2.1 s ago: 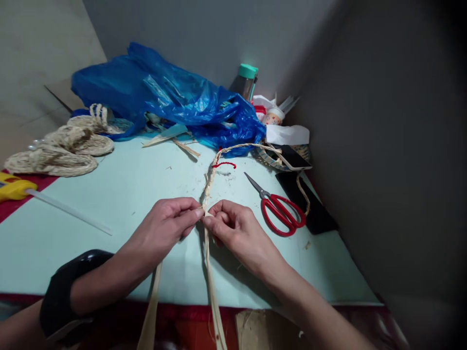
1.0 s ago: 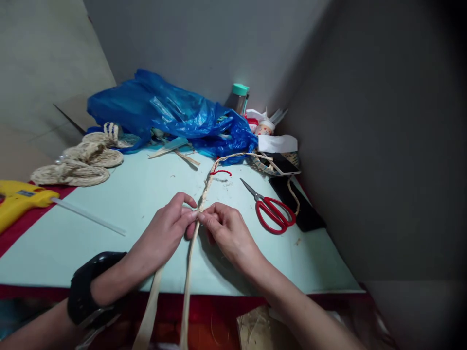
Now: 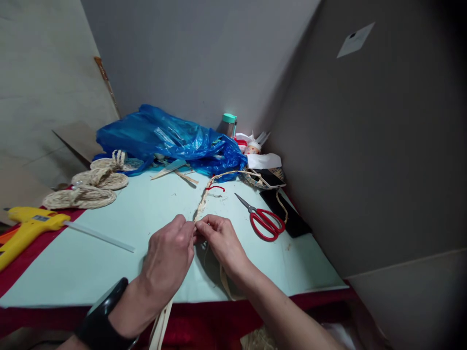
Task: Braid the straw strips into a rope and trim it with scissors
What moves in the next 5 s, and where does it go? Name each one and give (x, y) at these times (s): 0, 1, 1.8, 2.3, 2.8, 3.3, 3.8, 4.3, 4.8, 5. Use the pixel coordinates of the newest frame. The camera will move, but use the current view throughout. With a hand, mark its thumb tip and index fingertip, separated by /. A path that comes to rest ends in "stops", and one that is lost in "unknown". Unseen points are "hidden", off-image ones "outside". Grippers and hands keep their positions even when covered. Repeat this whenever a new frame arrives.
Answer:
braided straw rope with loose strips: (200, 209) (207, 212) (212, 212) (213, 214) (210, 212) (205, 212) (205, 215) (207, 215) (210, 210) (211, 210)
left hand: (189, 228)/(193, 236) (199, 228)/(201, 225) (216, 223)/(209, 235) (215, 224)/(210, 239) (215, 226)/(216, 236) (211, 225)/(208, 231) (201, 237)/(201, 251) (201, 265)/(213, 252) (218, 224)/(214, 231) (216, 224)/(216, 226)
right hand: (196, 223)/(194, 234) (206, 224)/(209, 230) (214, 226)/(216, 223) (215, 229)/(216, 228) (204, 273)/(198, 257) (208, 223)/(204, 228) (204, 227)/(209, 247) (208, 227)/(201, 243) (212, 227)/(203, 237) (215, 226)/(212, 239)

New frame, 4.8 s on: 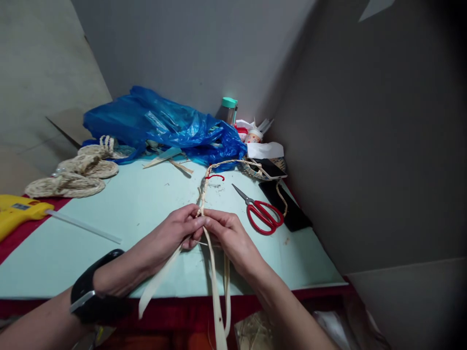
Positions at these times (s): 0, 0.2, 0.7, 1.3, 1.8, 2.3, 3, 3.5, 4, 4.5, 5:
braided straw rope with loose strips: (202, 201) (204, 201) (201, 205) (202, 206) (197, 205) (199, 208) (197, 210) (199, 207) (199, 212) stops
left hand: (211, 217)/(206, 224) (208, 216)/(208, 218) (204, 221)/(197, 229) (203, 224)/(205, 229) (201, 225)/(202, 222) (198, 229)/(193, 237) (181, 293)/(178, 311) (187, 289)/(190, 303) unknown
right hand: (204, 219)/(193, 230) (207, 219)/(203, 232) (211, 226)/(213, 234) (197, 281)/(186, 258) (197, 221)/(192, 225) (197, 226)/(193, 239) (195, 227)/(190, 245) (198, 224)/(186, 232) (197, 226)/(190, 234) (202, 234)/(201, 254) (208, 265)/(198, 247)

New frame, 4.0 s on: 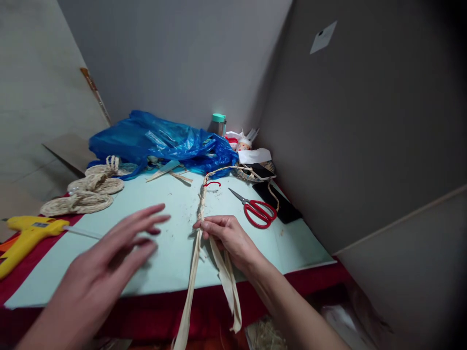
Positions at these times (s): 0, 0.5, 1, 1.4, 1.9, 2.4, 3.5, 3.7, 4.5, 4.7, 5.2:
right hand: (201, 224)/(195, 232) (206, 231)/(206, 248) (214, 259)/(203, 245) (206, 230)/(205, 227) (195, 222)/(195, 239) (199, 222)/(192, 232) (208, 237)/(207, 246) (225, 247)/(216, 254) (201, 228)/(197, 229) (193, 232)/(197, 244) (203, 232)/(202, 247)

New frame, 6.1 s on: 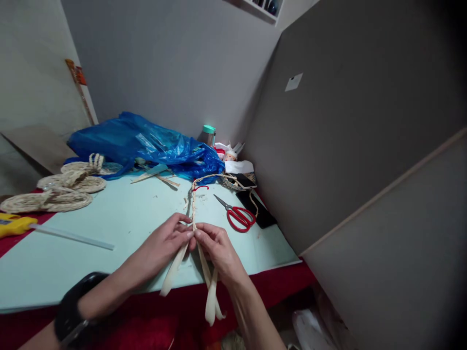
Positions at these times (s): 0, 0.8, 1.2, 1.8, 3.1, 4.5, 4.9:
braided straw rope with loose strips: (194, 215) (191, 219) (188, 220) (185, 219) (191, 222) (189, 224) (189, 225)
left hand: (195, 229)/(192, 230) (196, 241)/(197, 245) (194, 235)/(194, 242) (189, 240)/(191, 239) (196, 237)/(195, 237) (185, 245)/(182, 260) (191, 263)/(192, 275)
right hand: (194, 231)/(185, 242) (202, 250)/(193, 258) (188, 255)/(181, 254) (186, 232)/(181, 248) (190, 242)/(183, 240) (190, 238)/(188, 256) (189, 241)/(182, 252)

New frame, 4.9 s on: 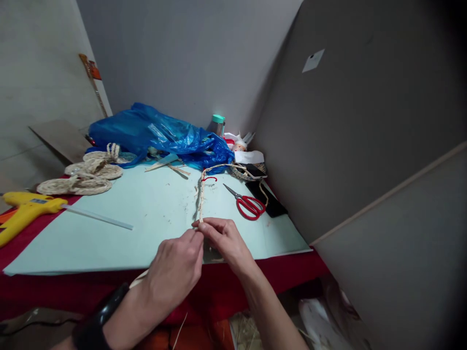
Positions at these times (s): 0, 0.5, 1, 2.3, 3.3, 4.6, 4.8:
left hand: (203, 244)/(204, 255) (212, 223)/(210, 228) (209, 229)/(206, 242) (189, 234)/(191, 241) (207, 227)/(203, 233) (203, 230)/(205, 226) (200, 228)/(202, 223)
right hand: (201, 224)/(194, 234) (205, 225)/(202, 236) (216, 237)/(210, 240) (198, 230)/(200, 237) (203, 233)/(198, 238) (206, 235)/(204, 236) (207, 227)/(204, 233)

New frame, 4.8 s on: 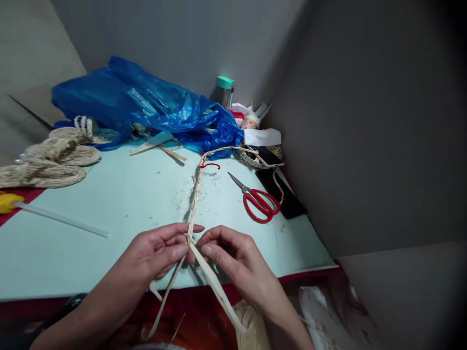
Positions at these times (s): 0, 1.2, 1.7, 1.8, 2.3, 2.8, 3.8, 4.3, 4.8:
braided straw rope with loose strips: (193, 214) (190, 213) (188, 198) (184, 190) (181, 182) (182, 180) (185, 186) stops
red-handled scissors: (252, 197) (251, 196) (251, 197) (258, 224) (220, 250) (222, 247) (215, 254) (216, 253) (220, 253)
left hand: (192, 243)/(198, 229) (189, 235)/(189, 249) (194, 213)/(192, 228) (193, 203)/(190, 222) (188, 193)/(187, 211) (185, 191)/(185, 209) (193, 208)/(189, 215) (195, 210)/(189, 219) (192, 206)/(188, 218)
right hand: (201, 246)/(197, 252) (244, 205)/(244, 196) (248, 201)/(253, 186) (248, 216)/(254, 200) (217, 253)/(213, 229) (206, 249)/(211, 228) (213, 266)/(206, 229) (216, 261)/(205, 225) (216, 256)/(203, 223)

